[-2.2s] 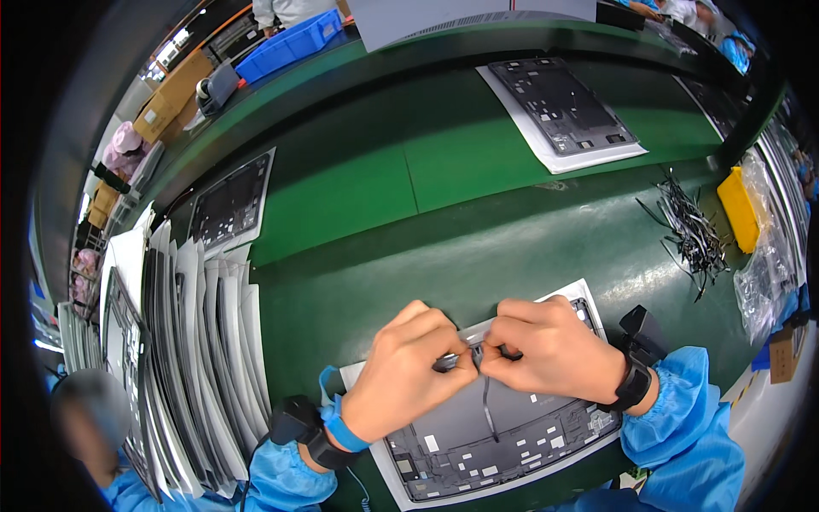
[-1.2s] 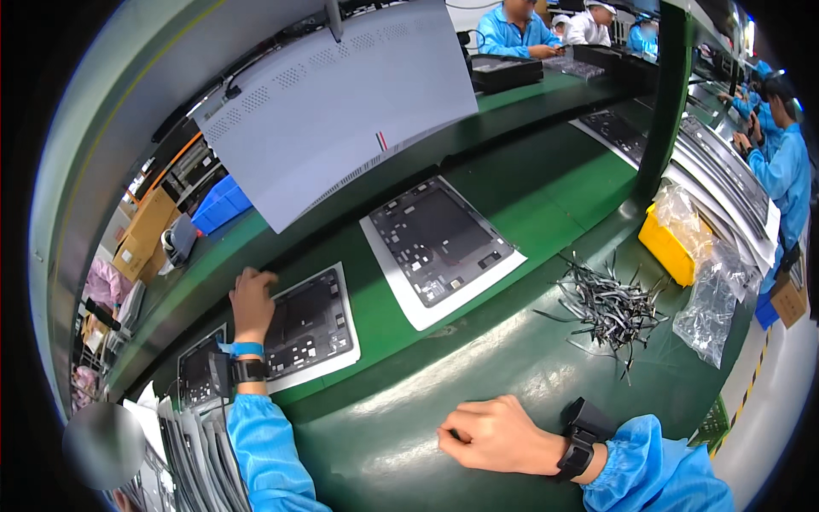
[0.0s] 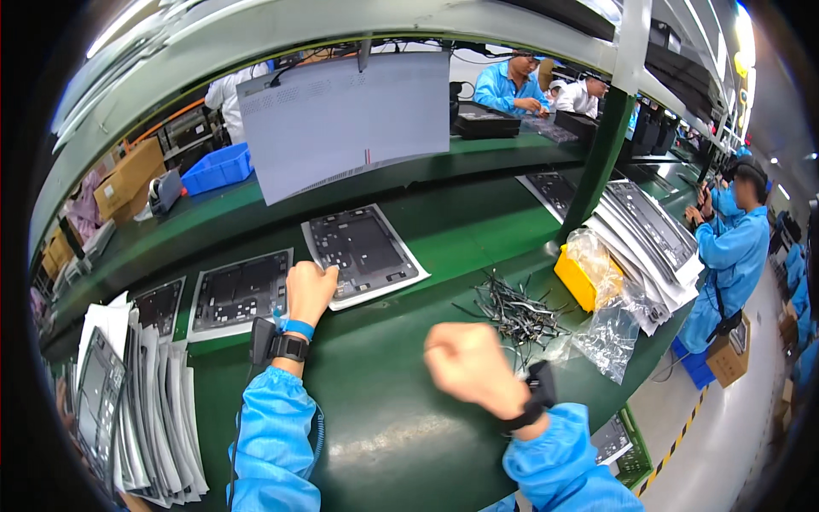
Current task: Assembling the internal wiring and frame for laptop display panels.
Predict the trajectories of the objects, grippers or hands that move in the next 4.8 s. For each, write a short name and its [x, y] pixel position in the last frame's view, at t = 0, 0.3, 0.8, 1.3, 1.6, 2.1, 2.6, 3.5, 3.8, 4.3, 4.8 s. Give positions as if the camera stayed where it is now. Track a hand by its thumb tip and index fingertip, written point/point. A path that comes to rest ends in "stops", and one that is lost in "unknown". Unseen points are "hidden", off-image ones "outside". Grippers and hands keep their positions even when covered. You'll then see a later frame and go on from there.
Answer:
dark display back frame on white foam sheet: [361, 251] [343, 266] [309, 378] [342, 450] [370, 469] [384, 474] stops
thin black flex cable: hidden [538, 352] [534, 354] [541, 364] [450, 393] [373, 455] [355, 453] [363, 463] [368, 460] stops
left hand: [329, 268]/[318, 283] [317, 294]/[310, 278] [294, 427]/[282, 408] outside/[379, 493] outside/[360, 493] [326, 401]/[323, 383] [344, 433]/[344, 427] [340, 418]/[342, 413] [342, 415]/[343, 411] [344, 415]/[344, 412] [348, 428]/[349, 423]
right hand: [438, 350]/[440, 357] [545, 360]/[546, 343] [548, 344]/[549, 346] [566, 343]/[561, 343] [469, 404]/[467, 393] [364, 430]/[355, 425] [358, 426]/[358, 415] [379, 437]/[379, 432] [383, 431]/[381, 429] [385, 430]/[386, 425] [385, 429]/[389, 426]

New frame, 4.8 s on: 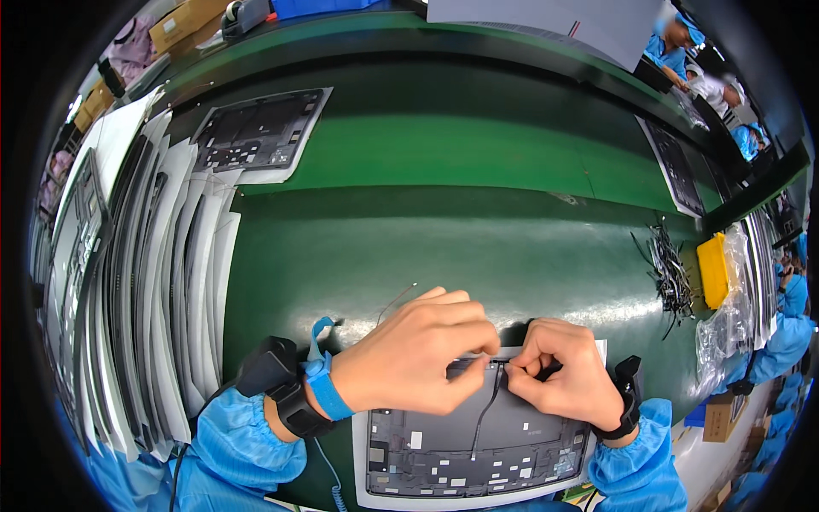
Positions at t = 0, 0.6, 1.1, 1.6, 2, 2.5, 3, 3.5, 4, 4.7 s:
dark display back frame on white foam sheet: [477, 425] [477, 425] [477, 425] [477, 425] [477, 425] [477, 425] [477, 425] [477, 425] [482, 423] [420, 222]
left hand: [477, 363]/[483, 356] [469, 373]/[492, 367] [466, 369]/[487, 365] [476, 360]/[490, 348] [487, 361]/[484, 355] [487, 366]/[485, 356] [483, 366]/[486, 361] [481, 371]/[482, 364] [469, 358]/[468, 341] [364, 149]/[356, 150]
right hand: [515, 371]/[528, 369] [522, 365]/[527, 359] [519, 363]/[523, 356] [523, 360]/[529, 358] [518, 358]/[522, 354] [517, 365]/[523, 361] [515, 360]/[531, 360] [514, 362]/[529, 364] [519, 358]/[532, 358] [577, 291]/[574, 291]

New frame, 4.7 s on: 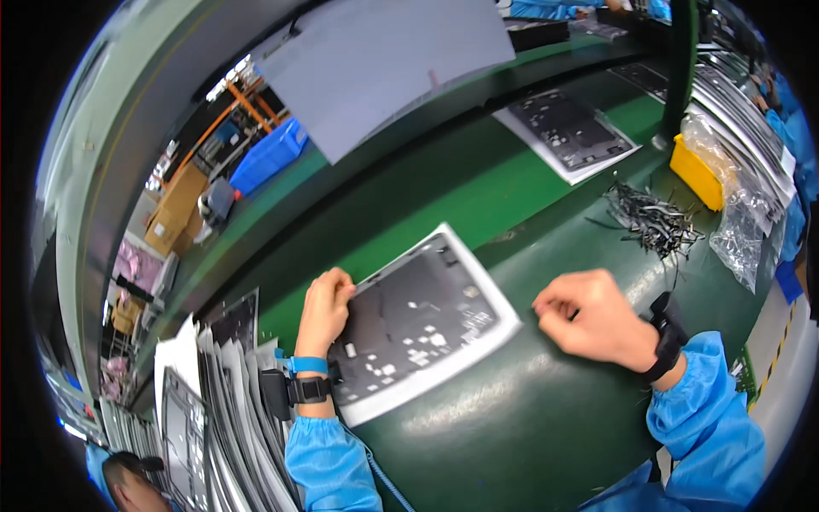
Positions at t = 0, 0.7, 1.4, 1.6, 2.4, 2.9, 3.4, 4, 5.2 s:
dark display back frame on white foam sheet: [412, 320] [359, 258] [303, 281] stops
dark display back frame on white foam sheet: [568, 129] [568, 129] [547, 148] [548, 148] [525, 155] [521, 160] [470, 187] [462, 365] [519, 440]
left hand: [349, 287]/[344, 290] [353, 193]/[349, 196] [497, 162]/[484, 178] [488, 165]/[482, 183] [481, 163]/[461, 173] [469, 162]/[460, 170] [413, 197]/[405, 205] [433, 427]/[418, 406] [511, 463]/[507, 466]
right hand: [547, 311]/[546, 311] [494, 352]/[510, 356] [482, 382]/[501, 379] [491, 365]/[505, 362] [515, 338]/[532, 339] [549, 292]/[561, 297] [681, 236]/[678, 230] [666, 241]/[663, 231] [674, 161]/[674, 163]

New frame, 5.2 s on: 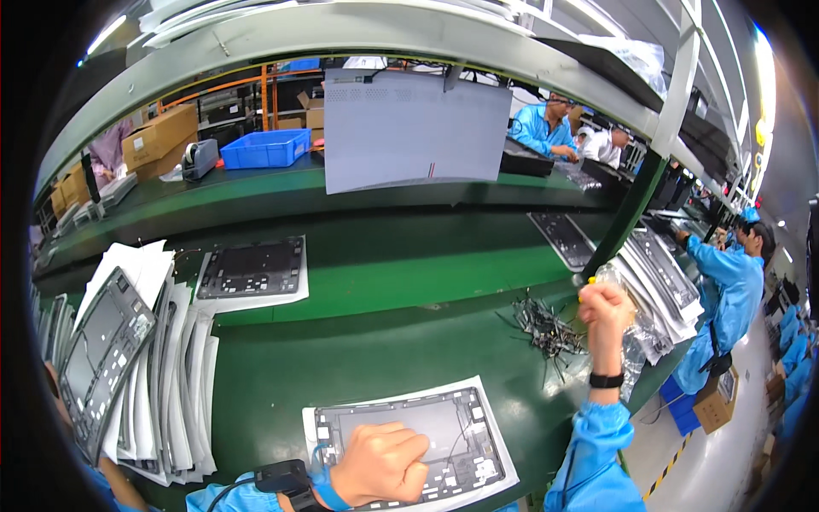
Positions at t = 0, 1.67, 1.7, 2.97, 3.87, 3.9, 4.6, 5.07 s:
thin black flex cable: hidden [421, 439] [419, 439] [403, 438] stops
left hand: [408, 460]/[405, 460] [387, 386]/[392, 382] [384, 385]/[388, 380] [389, 403]/[396, 402] [398, 406]/[392, 401] [398, 406]/[391, 401] [398, 410]/[393, 404] [377, 410]/[371, 396]
right hand: [584, 289]/[584, 291] [428, 429]/[426, 424] [425, 431]/[423, 427] [423, 406]/[430, 407] [420, 402]/[423, 398] [419, 403]/[424, 398] [420, 405]/[431, 405] [441, 375]/[446, 377]

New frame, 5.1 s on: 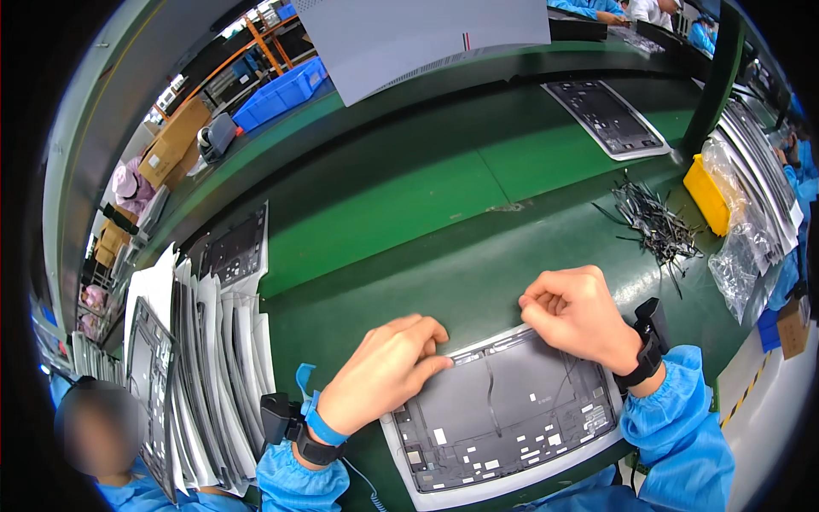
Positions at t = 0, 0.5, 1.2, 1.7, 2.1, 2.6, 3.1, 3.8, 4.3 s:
dark display back frame on white foam sheet: [504, 412] [495, 404] hidden hidden [391, 228] [320, 212] stops
dark display back frame on white foam sheet: [604, 116] [604, 116] [604, 116] [604, 116] [604, 116] [604, 116] [610, 110] [547, 126] [468, 204]
left hand: [449, 363]/[440, 347] [443, 361]/[435, 348] [528, 400]/[517, 380] [495, 372]/[497, 344] [346, 188]/[349, 186] [481, 141]/[473, 142] [538, 127]/[504, 135] [479, 133]/[468, 124] [453, 257]/[441, 231]
right hand: [525, 308]/[532, 308] [535, 271]/[540, 277] [544, 272]/[547, 270] unknown

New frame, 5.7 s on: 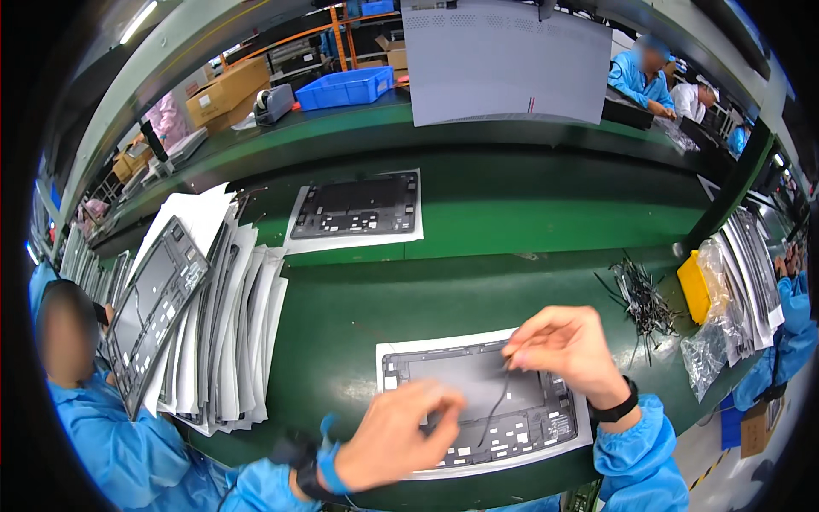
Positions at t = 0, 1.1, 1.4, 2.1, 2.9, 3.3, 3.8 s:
thin black flex cable: [498, 402] [477, 400] [458, 395] [468, 387] [468, 385] [474, 388] [479, 389]
left hand: [448, 424]/[460, 402] [470, 362]/[471, 358] [473, 363]/[470, 362] [443, 336]/[436, 338] [444, 340]/[439, 341] [443, 342]/[438, 342] [450, 372]/[471, 356]
right hand: [520, 353]/[517, 335] [489, 357]/[491, 346] [492, 357]/[490, 348] [489, 356]/[493, 353] [491, 353]/[500, 352] [489, 353]/[498, 351] [489, 348]/[500, 342]

